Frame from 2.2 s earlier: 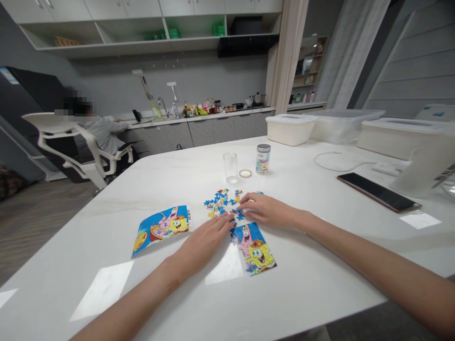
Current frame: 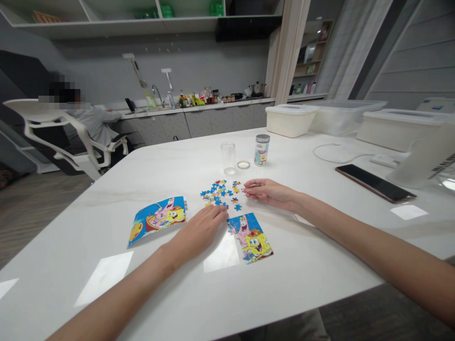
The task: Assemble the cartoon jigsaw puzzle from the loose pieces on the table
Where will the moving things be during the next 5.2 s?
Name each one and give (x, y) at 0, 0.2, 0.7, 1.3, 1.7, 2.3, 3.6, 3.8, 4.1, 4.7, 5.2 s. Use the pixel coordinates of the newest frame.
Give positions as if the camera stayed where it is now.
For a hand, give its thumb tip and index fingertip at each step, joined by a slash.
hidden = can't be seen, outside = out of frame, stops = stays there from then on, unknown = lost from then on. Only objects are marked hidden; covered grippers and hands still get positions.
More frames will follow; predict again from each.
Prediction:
left hand: (218, 221)/(230, 220) (219, 221)/(229, 220) (218, 221)/(229, 219) (218, 222)/(229, 219) (218, 222)/(229, 220) (217, 221)/(229, 220) (218, 222)/(230, 220) (218, 221)/(230, 220) (218, 221)/(229, 220) (208, 217)/(208, 213) (214, 223)/(220, 209)
right hand: (246, 191)/(245, 187) (246, 191)/(244, 186) (244, 195)/(242, 191) (243, 195)/(248, 197) (247, 196)/(243, 195) (241, 211)/(228, 211) (243, 193)/(245, 191) (243, 195)/(245, 192) (242, 197)/(244, 193) (244, 192)/(241, 193) (248, 196)/(244, 196)

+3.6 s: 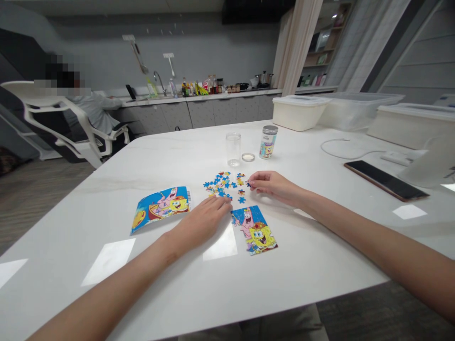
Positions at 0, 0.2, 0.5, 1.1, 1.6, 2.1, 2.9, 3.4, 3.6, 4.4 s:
blue jigsaw piece: (250, 185) (251, 182) (251, 183) (251, 186) (257, 190) (257, 191) (254, 188) (254, 185) stops
left hand: (222, 213)/(234, 212) (222, 213)/(234, 211) (222, 213)/(232, 212) (211, 208)/(211, 204) (217, 214)/(223, 201) stops
right hand: (248, 185)/(250, 183) (249, 187)/(250, 184) (247, 189)/(249, 185) (250, 184)/(246, 185) (254, 189)/(250, 188) (258, 192)/(254, 192) (249, 186)/(246, 183) (266, 188)/(275, 185) (267, 188)/(268, 184) (250, 186)/(249, 182)

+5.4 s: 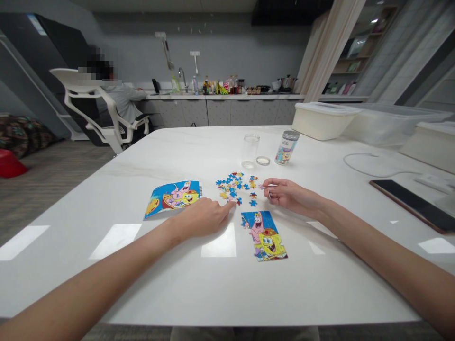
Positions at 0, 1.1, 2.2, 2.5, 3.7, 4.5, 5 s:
blue and pink jigsaw piece: (239, 201) (236, 203) (236, 204) (234, 208) (232, 211) stops
right hand: (265, 191)/(264, 187) (268, 203)/(266, 189) (268, 201)/(266, 191) (267, 198)/(266, 191) (268, 195)/(264, 188) (266, 189)/(265, 184) (276, 193)/(266, 178)

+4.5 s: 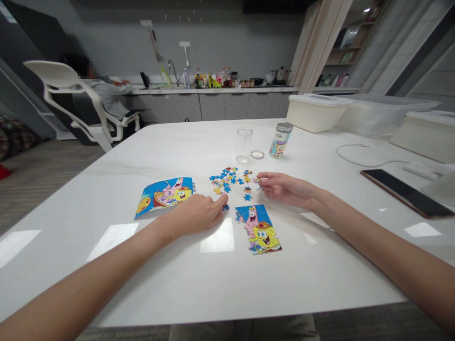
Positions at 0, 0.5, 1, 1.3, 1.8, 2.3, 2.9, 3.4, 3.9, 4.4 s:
blue jigsaw piece: (260, 188) (260, 186) (259, 187) (260, 188) (263, 192) (269, 193) (264, 196) stops
right hand: (259, 183)/(258, 177) (270, 187)/(260, 171) (261, 190)/(259, 175) (261, 190)/(258, 176) (263, 191)/(256, 177) (266, 193)/(258, 179) (261, 194)/(257, 183) (261, 195)/(257, 185) (260, 197)/(258, 186) (271, 204)/(260, 188)

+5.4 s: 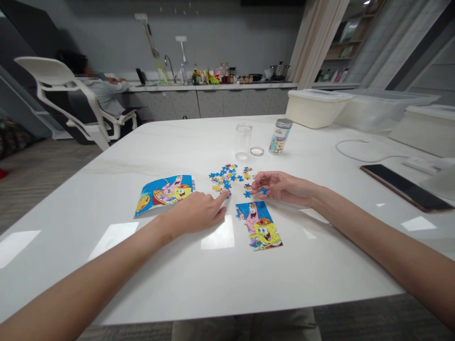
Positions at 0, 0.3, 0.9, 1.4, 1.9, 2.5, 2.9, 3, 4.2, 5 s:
blue jigsaw piece: (264, 191) (263, 189) (259, 188) (254, 196) (255, 198) (253, 200) (243, 209) (241, 208) stops
left hand: (223, 208)/(226, 193) (223, 208)/(226, 194) (223, 208)/(225, 196) (223, 208)/(225, 195) (223, 208)/(226, 194) (226, 202)/(227, 195) (243, 209)/(240, 218) (240, 208)/(238, 217) (220, 204)/(221, 202) (222, 205)/(223, 202)
right hand: (269, 198)/(259, 185) (264, 197)/(257, 184) (258, 195)/(254, 184) (252, 192)/(252, 185) (253, 194)/(252, 186) (253, 198)/(254, 189) (243, 209)/(245, 200) (243, 209)/(244, 201) (266, 187)/(259, 177) (256, 191)/(249, 189)

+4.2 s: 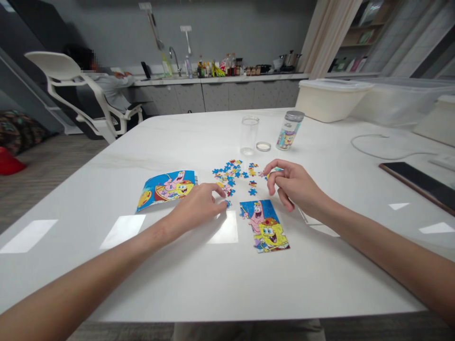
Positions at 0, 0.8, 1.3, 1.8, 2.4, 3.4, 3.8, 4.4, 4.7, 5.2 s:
red, yellow and blue jigsaw piece: (252, 184) (259, 182) (264, 181) (262, 180) (259, 182) (257, 189) (260, 187) (269, 182) (274, 181) (264, 178)
blue and pink jigsaw piece: (227, 203) (229, 200) (231, 191) stops
left hand: (223, 202)/(225, 200) (226, 203)/(226, 200) (229, 204)/(225, 201) (230, 206)/(225, 205) (226, 204)/(222, 199) (222, 198)/(207, 206) (222, 197)/(211, 199) (226, 201)/(224, 195) (226, 197)/(219, 200) (218, 195)/(212, 198)
right hand: (273, 185)/(266, 174) (262, 189)/(255, 186) (262, 184)/(261, 185) (262, 183)/(258, 185) (259, 185)/(256, 185) (259, 191)/(253, 188) (261, 188)/(261, 186) (276, 185)/(265, 177) (281, 185)/(263, 174) (269, 185)/(262, 174)

